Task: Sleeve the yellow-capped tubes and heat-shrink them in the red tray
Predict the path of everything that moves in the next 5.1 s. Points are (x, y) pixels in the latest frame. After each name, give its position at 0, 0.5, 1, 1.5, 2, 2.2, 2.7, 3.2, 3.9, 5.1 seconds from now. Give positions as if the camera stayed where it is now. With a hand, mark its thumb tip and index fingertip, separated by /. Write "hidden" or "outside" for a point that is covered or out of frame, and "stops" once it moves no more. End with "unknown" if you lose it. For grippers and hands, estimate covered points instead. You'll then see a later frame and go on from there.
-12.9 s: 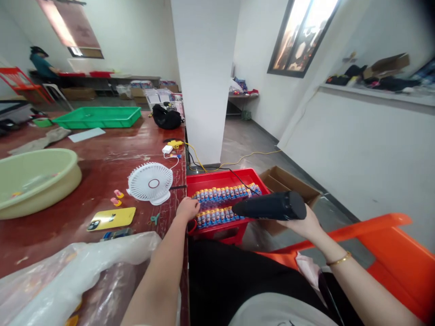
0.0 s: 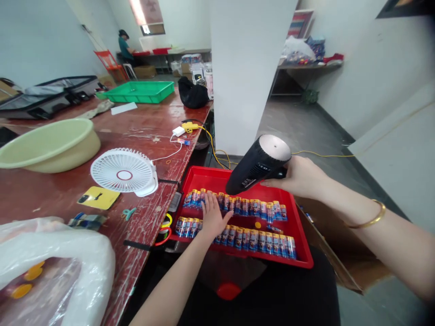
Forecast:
black heat gun: (260, 163) (239, 168) (216, 171) (254, 169) (294, 167) (283, 166) (260, 163) (320, 173) (344, 185) (346, 181)
yellow-capped blue tube: hidden hidden hidden (195, 196) (204, 189) (208, 181) (205, 177) stops
left hand: (232, 211)/(214, 195) (194, 212)/(187, 203) (190, 217)/(191, 222) (197, 200)/(192, 194) (210, 194)/(201, 187) (210, 186)/(205, 177) (206, 205)/(202, 194) (217, 190)/(215, 205) (222, 204)/(225, 190) (237, 189)/(237, 181)
right hand: (262, 182)/(272, 176) (243, 183)/(252, 177) (223, 187)/(232, 183) unknown

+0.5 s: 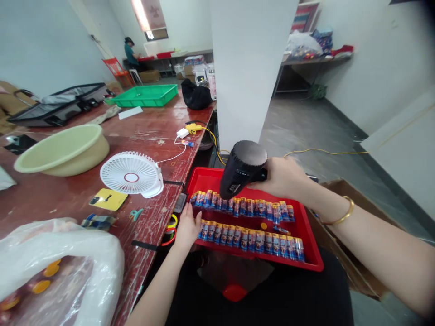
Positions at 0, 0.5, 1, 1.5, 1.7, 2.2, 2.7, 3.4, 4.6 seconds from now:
black heat gun: (241, 168) (219, 172) (257, 169) (298, 166) (287, 165) (263, 163) (327, 172) (352, 184) (355, 179)
yellow-capped blue tube: hidden hidden (199, 196) (208, 189) (211, 181) (209, 177) stops
left hand: (198, 212)/(191, 203) (194, 217)/(196, 222) (201, 201)/(196, 194) (213, 194)/(205, 187) (214, 186)/(209, 177) (210, 205)/(206, 194) (221, 190)/(219, 205) (226, 204)/(228, 190) (241, 189)/(241, 180)
right hand: (246, 183)/(255, 177) (226, 187)/(235, 183) unknown

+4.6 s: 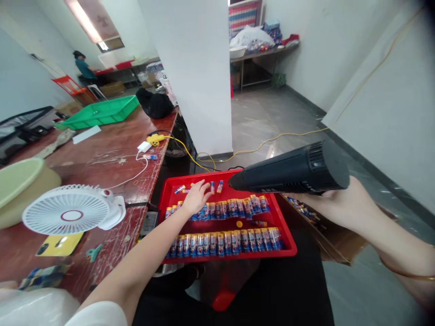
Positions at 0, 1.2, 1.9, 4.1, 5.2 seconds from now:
black heat gun: (292, 170) (237, 167) (244, 164) (306, 220) (235, 231)
left hand: (211, 195)/(211, 185) (181, 216)/(183, 198) (184, 177)/(184, 175) (188, 191)/(186, 186) (180, 217)/(164, 217)
right hand: (287, 191)/(292, 181) (241, 180)/(249, 176) (244, 179)/(251, 174) (296, 234)/(303, 229) (234, 248)/(240, 247)

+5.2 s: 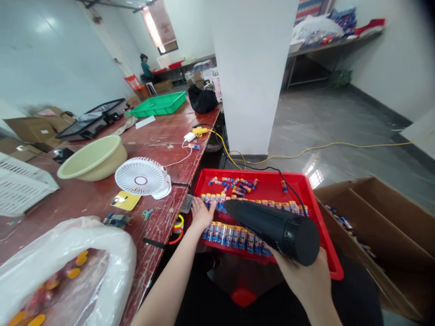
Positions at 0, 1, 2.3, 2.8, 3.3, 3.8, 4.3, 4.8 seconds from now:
black heat gun: (275, 228) (254, 207) (268, 206) (273, 199) (278, 200) (283, 202) (364, 213) (352, 210)
left hand: (214, 203)/(199, 200) (203, 214)/(199, 212) (207, 224)/(193, 207) (227, 225)/(213, 206) (238, 223)/(232, 200) (203, 221)/(197, 203) (275, 227)/(276, 205) (247, 215)/(249, 195)
right hand: (273, 243)/(279, 245) (253, 220)/(265, 235) (263, 219)/(280, 237) (269, 216)/(290, 231) unknown

